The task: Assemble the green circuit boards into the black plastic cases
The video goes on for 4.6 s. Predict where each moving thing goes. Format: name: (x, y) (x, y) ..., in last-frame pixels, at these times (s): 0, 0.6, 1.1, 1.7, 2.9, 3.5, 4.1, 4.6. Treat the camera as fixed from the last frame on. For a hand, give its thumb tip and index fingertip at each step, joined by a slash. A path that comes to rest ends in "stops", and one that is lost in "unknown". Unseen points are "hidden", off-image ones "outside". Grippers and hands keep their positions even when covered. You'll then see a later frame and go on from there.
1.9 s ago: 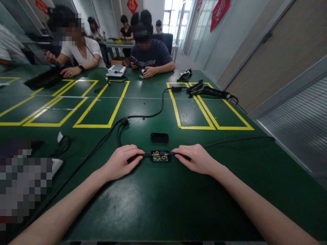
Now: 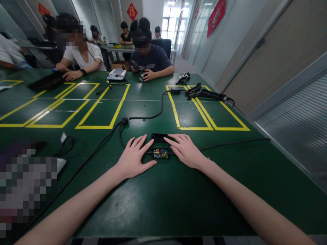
black plastic case bottom half: (160, 157) (160, 157) (160, 157) (160, 157) (160, 158) (165, 158) (175, 153) (173, 154)
black plastic case top half: (160, 138) (160, 145) (161, 145) (161, 145) (160, 153) (165, 154) (176, 150) (173, 151)
left hand: (154, 161)/(154, 140) (151, 159)/(155, 145) (150, 159)/(153, 139) (151, 159)/(154, 138) (152, 159)/(151, 157) (165, 148)/(162, 150) (170, 145)/(169, 147) (165, 157)/(165, 155)
right hand: (172, 145)/(163, 138) (168, 149)/(169, 149) (169, 149)/(165, 141) (169, 148)/(165, 140) (168, 153)/(171, 160) (165, 157)/(168, 157) (164, 158)/(177, 151) (164, 158)/(167, 151)

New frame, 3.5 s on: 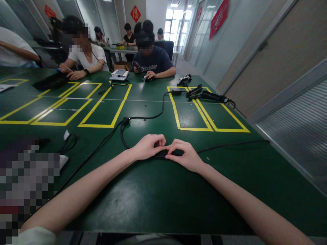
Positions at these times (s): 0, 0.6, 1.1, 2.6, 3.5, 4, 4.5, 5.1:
black plastic case bottom half: (165, 157) (174, 153) (173, 154) (162, 156) (228, 112) (227, 129) (227, 129) (226, 133)
black plastic case top half: (165, 153) (176, 150) (173, 150) (162, 151) (236, 109) (228, 125) (228, 125) (234, 129)
left hand: (165, 148)/(162, 149) (170, 145)/(170, 147) (165, 156)/(165, 154) (159, 158)/(164, 145) (153, 159)/(159, 154) (153, 160)/(158, 157) stops
right hand: (165, 156)/(168, 157) (164, 158)/(177, 151) (164, 158)/(167, 150) (169, 156)/(160, 149) (228, 116)/(236, 117) (223, 129)/(229, 128) (227, 127)/(230, 126) (240, 128)/(237, 128)

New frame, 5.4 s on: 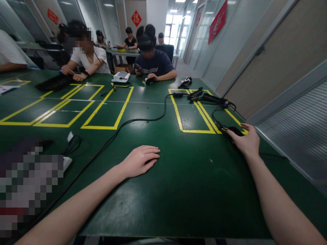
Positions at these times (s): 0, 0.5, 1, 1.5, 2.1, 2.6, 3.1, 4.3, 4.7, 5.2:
green circuit board with black power cord: (228, 131) (231, 130) (232, 130) (236, 131) (201, 135) (164, 166) (164, 162) (163, 160) (163, 158) (162, 155)
black plastic case bottom half: (228, 134) (228, 132) (225, 131) (226, 131) (195, 138) (162, 178) (163, 177) (164, 174) (163, 168) (165, 165)
black plastic case top half: (236, 131) (236, 129) (236, 129) (238, 129) (206, 135) (163, 157) (163, 144) stops
left hand: (156, 160)/(160, 160) (156, 160)/(160, 160) (156, 160)/(160, 160) (156, 160)/(160, 160) (156, 160)/(162, 157) (161, 174)/(158, 162) (161, 166)/(161, 148) (155, 157)/(158, 152) (155, 155)/(157, 151) (156, 153)/(158, 149)
right hand: (227, 131)/(239, 125) (230, 130)/(237, 125) (227, 131)/(229, 128) (231, 132)/(235, 130) (198, 138)/(199, 134) (166, 170)/(162, 162) (165, 166)/(162, 150) (167, 168)/(159, 156) (166, 162)/(160, 155) (165, 158)/(160, 154)

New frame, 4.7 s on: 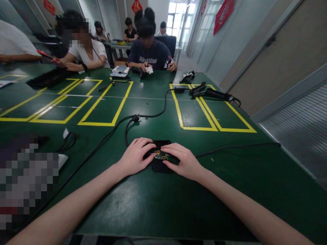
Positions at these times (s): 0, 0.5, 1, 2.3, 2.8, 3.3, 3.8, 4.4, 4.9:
black plastic case bottom half: (162, 167) (164, 163) stops
left hand: (154, 153)/(156, 149) (155, 150)/(157, 146) (151, 153)/(152, 150) (151, 157)/(152, 157) (155, 156)/(156, 157) (156, 156)/(155, 160) (156, 155)/(156, 157) (156, 155)/(154, 156) (156, 157)/(159, 154)
right hand: (164, 160)/(158, 153) (164, 156)/(159, 152) (178, 155)/(175, 154) (177, 154)/(176, 157) (177, 155)/(178, 161) (174, 154)/(176, 159) (173, 154)/(178, 161) (173, 155)/(169, 146) (174, 152)/(168, 154)

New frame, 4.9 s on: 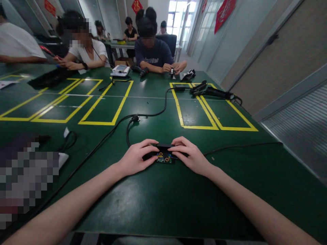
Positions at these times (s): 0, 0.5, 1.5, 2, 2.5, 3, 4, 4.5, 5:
green circuit board with black power cord: (164, 158) (164, 158) hidden hidden hidden hidden hidden hidden (235, 132)
black plastic case bottom half: (165, 161) (164, 163) (165, 163) (167, 163) (164, 162) (166, 161) (228, 118) (232, 128) (235, 134)
black plastic case top half: (163, 148) (163, 154) (165, 158) (167, 158) (164, 157) (166, 156) (231, 113) (237, 121) (241, 128)
left hand: (156, 156)/(159, 153) (157, 162)/(158, 157) (163, 165)/(162, 155) (165, 166)/(162, 156) (166, 164)/(162, 155) (166, 167)/(158, 156) (160, 165)/(166, 160) stops
right hand: (175, 151)/(168, 153) (173, 161)/(170, 158) (166, 166)/(163, 155) (166, 166)/(166, 157) (170, 162)/(163, 153) (165, 164)/(164, 155) (222, 116)/(226, 108) unknown

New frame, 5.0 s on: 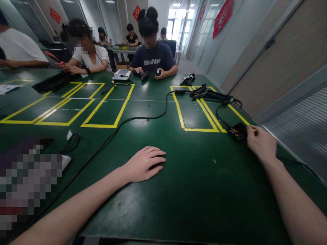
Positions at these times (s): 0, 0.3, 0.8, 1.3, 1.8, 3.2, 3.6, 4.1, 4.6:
green circuit board with black power cord: (236, 134) (236, 135) (238, 132) (246, 129) (227, 133) (171, 166) (170, 164) (169, 161) (168, 158)
black plastic case bottom half: (236, 137) (235, 137) (234, 135) (233, 133) (220, 137) (172, 182) (172, 178) (171, 173) (171, 173)
black plastic case top half: (242, 130) (242, 132) (241, 129) (249, 131) (232, 133) (167, 150) (167, 153) (167, 149) (167, 149)
left hand: (161, 167)/(167, 163) (162, 167)/(167, 163) (162, 167)/(167, 163) (162, 167)/(166, 163) (161, 167)/(166, 162) (163, 170)/(165, 156) (164, 170)/(164, 160) (156, 162)/(161, 156) (156, 158)/(158, 156)
right hand: (247, 128)/(244, 129) (246, 130)/(246, 128) (232, 134)/(237, 134) (239, 130)/(244, 127) (218, 135)/(221, 131) (174, 173)/(167, 156) (173, 168)/(166, 159) (183, 162)/(178, 157) (179, 159)/(174, 157)

